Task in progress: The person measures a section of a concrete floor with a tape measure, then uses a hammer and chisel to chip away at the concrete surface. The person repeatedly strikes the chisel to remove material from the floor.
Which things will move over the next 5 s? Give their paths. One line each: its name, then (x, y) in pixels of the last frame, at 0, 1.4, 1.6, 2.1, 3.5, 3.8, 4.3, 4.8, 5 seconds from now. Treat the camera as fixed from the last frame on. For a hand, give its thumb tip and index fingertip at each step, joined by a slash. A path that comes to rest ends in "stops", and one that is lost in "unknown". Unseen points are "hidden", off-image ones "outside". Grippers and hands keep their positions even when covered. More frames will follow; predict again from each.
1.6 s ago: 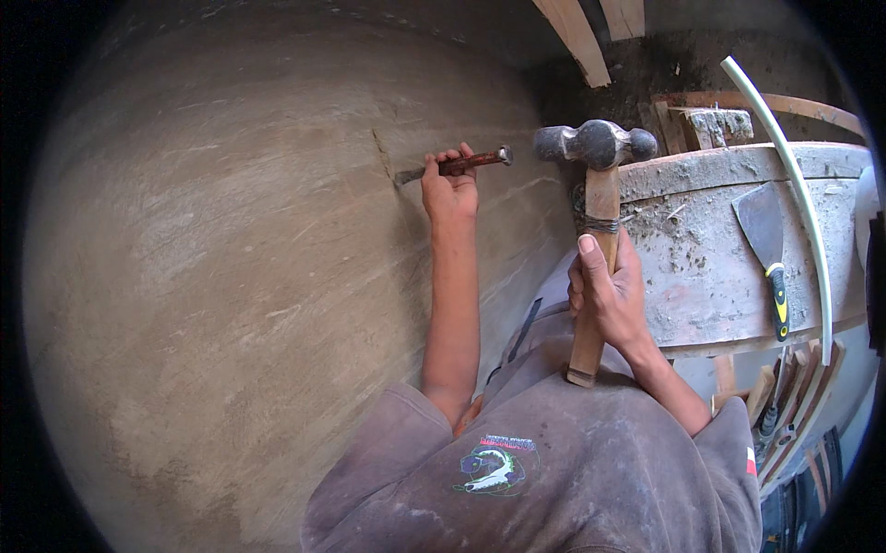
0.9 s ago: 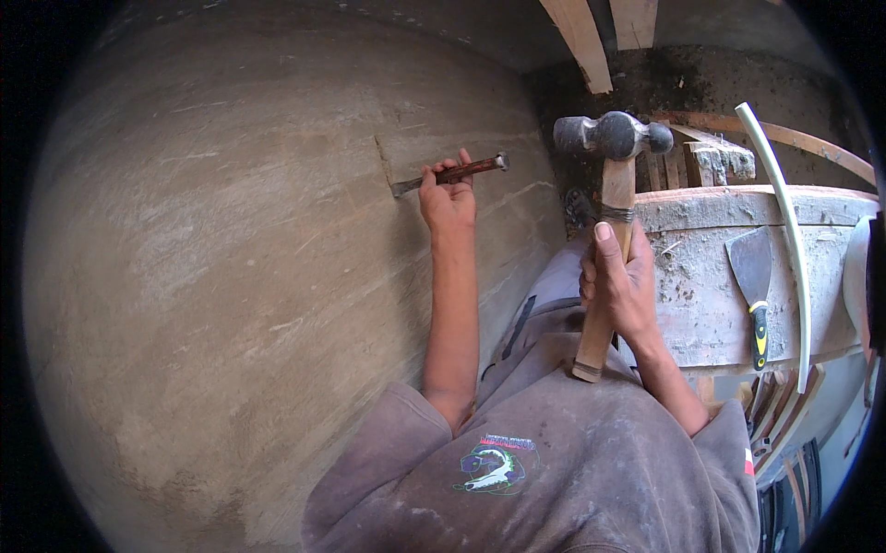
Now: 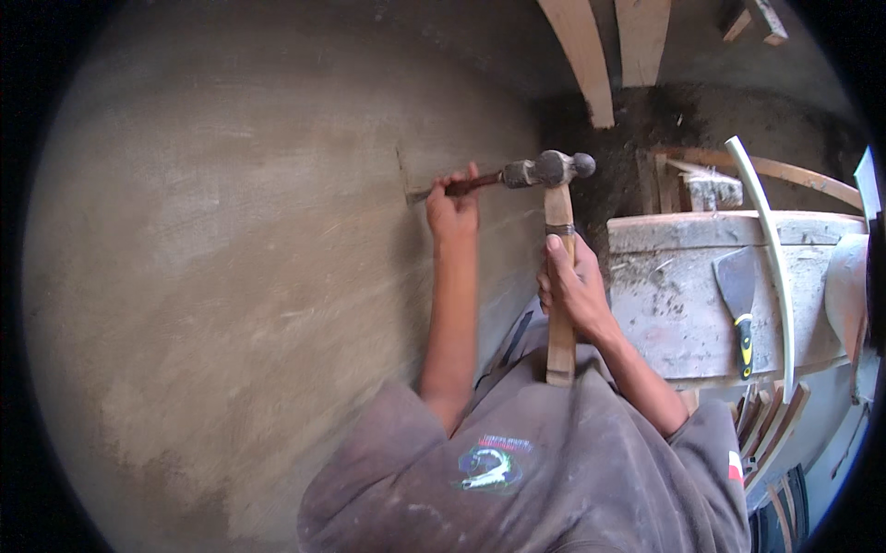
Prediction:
ball-peen hammer with wooden handle: (559, 229) (557, 257) (626, 234) (682, 232) (552, 279) (695, 271) (628, 268) (614, 278) (670, 282)
reddish-brown steel chisel: (457, 188) (457, 198) (459, 200) (458, 194) (461, 206) (461, 204) (458, 204) (467, 215) (465, 217)
left hand: (435, 180)/(442, 181) (432, 193)/(441, 192) (434, 192)/(442, 191) (434, 186)/(442, 187) (437, 197)/(446, 197) (436, 196)/(445, 197) (436, 195)/(441, 197) (443, 203)/(450, 206) (442, 205)/(450, 208)
right hand: (551, 235)/(548, 253) (571, 246)/(561, 264) (624, 241)/(604, 252) (655, 246)/(629, 251) (551, 283)/(549, 291) (661, 278)/(635, 272) (589, 272)/(578, 278) (604, 285)/(595, 294) (665, 292)/(641, 294)

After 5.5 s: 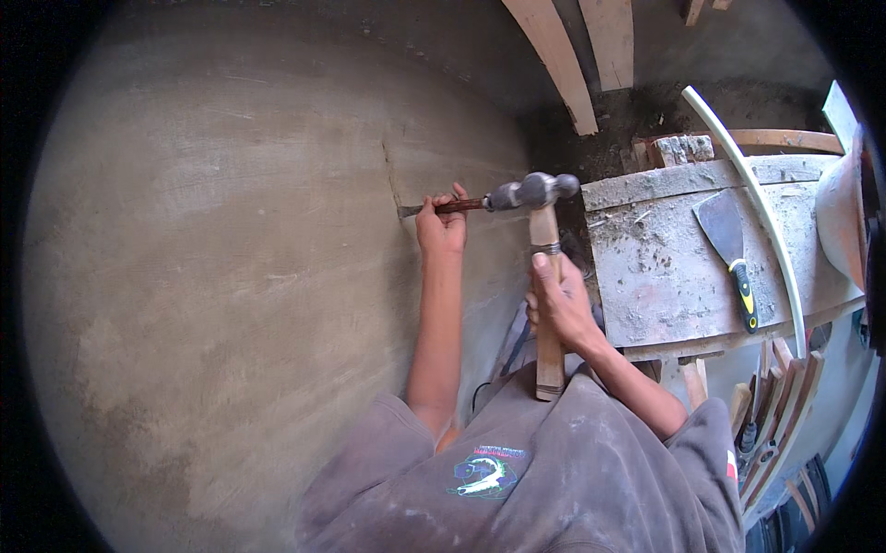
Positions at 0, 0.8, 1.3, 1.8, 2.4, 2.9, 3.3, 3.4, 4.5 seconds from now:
ball-peen hammer with wooden handle: (545, 250) (533, 250) (596, 250) (654, 252) (529, 269) (526, 267) (622, 241) (627, 244) (627, 255)
reddish-brown steel chisel: (446, 207) (443, 203) (451, 213) (448, 213) (442, 214) (441, 214) (457, 223) (454, 223) (447, 218)
left hand: (424, 198)/(432, 198) (425, 192)/(430, 195) (431, 202)/(438, 207) (426, 202)/(433, 208) (429, 200)/(434, 207) (424, 200)/(429, 209) (437, 208)/(441, 215) (434, 210)/(439, 217) (423, 208)/(430, 214)
right hand: (539, 257)/(540, 275) (539, 256)/(534, 266) (588, 253)/(576, 269) (637, 255)/(614, 260) (534, 276)/(536, 275) (528, 266)/(524, 276) (610, 246)/(592, 259) (620, 248)/(600, 261) (595, 255)/(578, 261)

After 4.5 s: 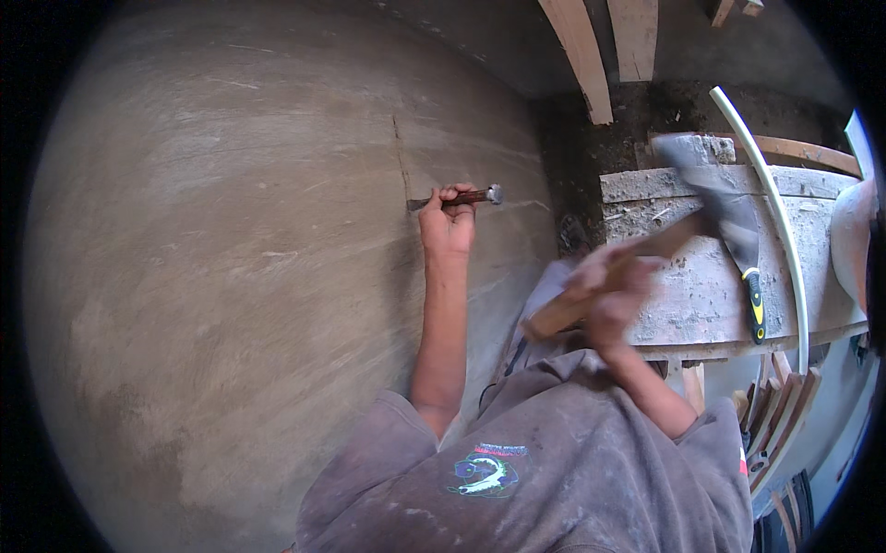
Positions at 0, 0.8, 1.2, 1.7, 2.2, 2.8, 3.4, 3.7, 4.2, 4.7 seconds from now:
ball-peen hammer with wooden handle: (644, 253) (600, 236) (703, 242) (650, 245) (603, 259) (597, 322) (695, 337) (574, 300) (562, 300) (699, 334)
reddish-brown steel chisel: (455, 199) (461, 207) (459, 210) (453, 209) (473, 214) (454, 238) (451, 217) stops
left hand: (431, 188)/(438, 194) (441, 191)/(446, 199) (438, 196)/(445, 201) (434, 196)/(440, 204) (446, 193)/(458, 201) (425, 220)/(441, 226) (422, 208)/(437, 213) stops
right hand: (612, 250)/(592, 254) (602, 244)/(584, 265) (716, 255)/(670, 251) (650, 260)/(614, 268) (608, 272)/(585, 288) (611, 335)/(578, 323) (682, 348)/(650, 309) (573, 312)/(562, 298) (553, 310)/(548, 302) (695, 353)/(663, 332)

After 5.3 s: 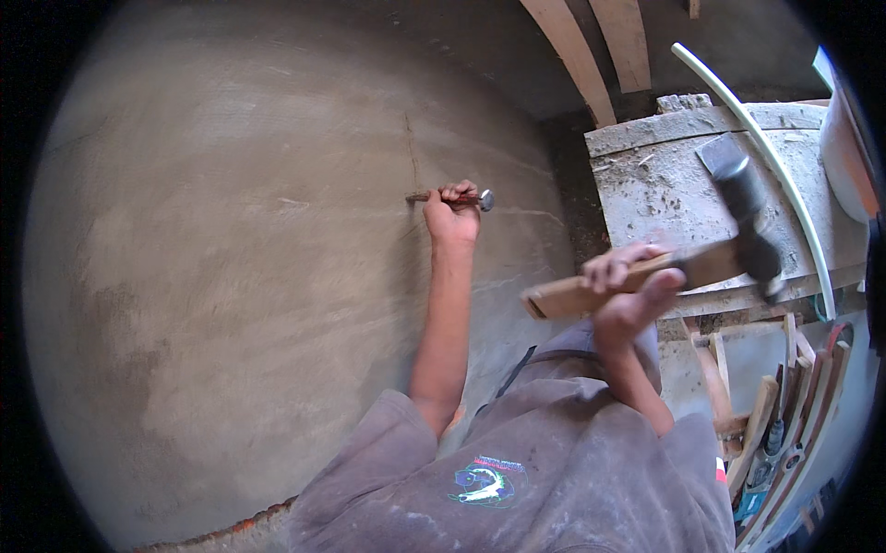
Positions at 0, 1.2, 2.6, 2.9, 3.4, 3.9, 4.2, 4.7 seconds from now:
ball-peen hammer with wooden handle: (674, 274) (562, 262) (669, 288) (612, 241) (567, 250) (641, 259) (671, 304) (637, 286)
reddish-brown steel chisel: (450, 199) (451, 196) (443, 197) (441, 195) (457, 201) (438, 203) (437, 197) (433, 191)
right hand: (633, 270)/(606, 257) (581, 272)/(564, 260) (686, 297)/(622, 253) (640, 254)/(588, 257) (580, 258)/(556, 271) (671, 270)/(616, 274) (669, 316)/(624, 270) (633, 288)/(571, 260)

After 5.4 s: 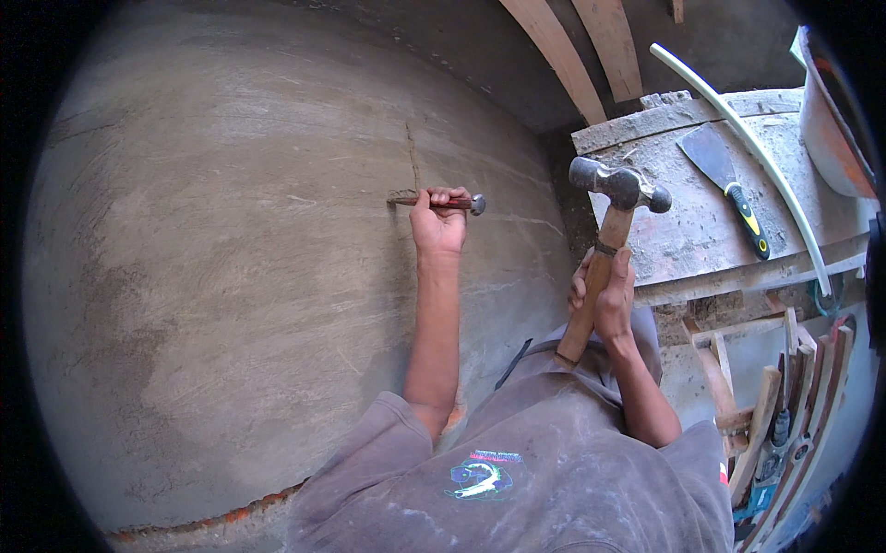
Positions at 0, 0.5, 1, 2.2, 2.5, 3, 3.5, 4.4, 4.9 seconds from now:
ball-peen hammer with wooden handle: (606, 249) (686, 238) (658, 236) (569, 281) (624, 252) (521, 238) (511, 254) (651, 214) (658, 202)
reddish-brown steel chisel: (438, 202) (436, 193) (432, 193) (436, 211) (434, 197) (428, 195) (428, 194) (540, 296) (499, 249)
left hand: (421, 188)/(428, 195) (418, 183)/(425, 188) (416, 183)/(423, 188) (414, 195)/(423, 204) (411, 183)/(420, 196) (414, 183)/(421, 197) (427, 182)/(436, 196) (543, 287)/(549, 293) (488, 234)/(502, 242)
right hand: (630, 250)/(587, 266) (702, 262)/(635, 231) (660, 253)/(590, 231) (585, 284)/(559, 297) (650, 257)/(601, 265) (563, 238)/(534, 253) (523, 250)/(519, 270) (657, 245)/(655, 233) (658, 227)/(635, 233)

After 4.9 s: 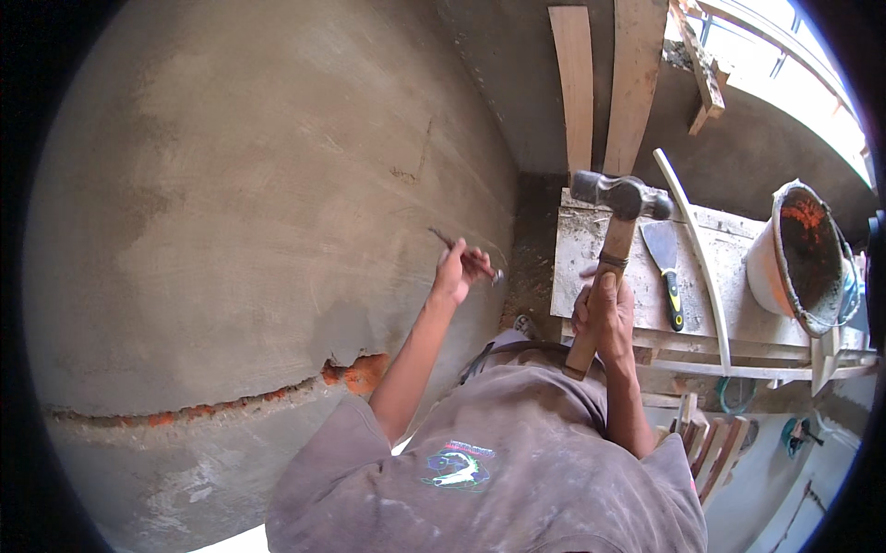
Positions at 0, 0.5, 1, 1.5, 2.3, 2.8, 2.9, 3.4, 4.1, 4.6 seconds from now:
ball-peen hammer with wooden handle: (612, 260) (578, 268) (679, 215) (558, 204) (656, 194) (724, 203) (758, 214) (584, 180) (604, 170) (714, 180)
reddish-brown steel chisel: (465, 254) (444, 177) (434, 165) (429, 167) (442, 164) (432, 159) (432, 159) (427, 156) (444, 160) (431, 148)
left hand: (461, 239)/(470, 250) (419, 160)/(430, 168) (410, 154)/(423, 159) (407, 154)/(419, 162) (420, 149)/(433, 159) (411, 146)/(424, 154) (411, 147)/(423, 154) (413, 144)/(418, 151) (424, 145)/(435, 152) (423, 136)/(425, 143)
right hand: (606, 276)/(587, 276) (574, 284)/(571, 283) (686, 232)/(657, 216) (555, 218)/(548, 221) (644, 207)/(624, 204) (720, 218)/(690, 199) (756, 235)/(723, 199) (577, 194)/(570, 192) (587, 184)/(582, 189) (712, 198)/(679, 180)

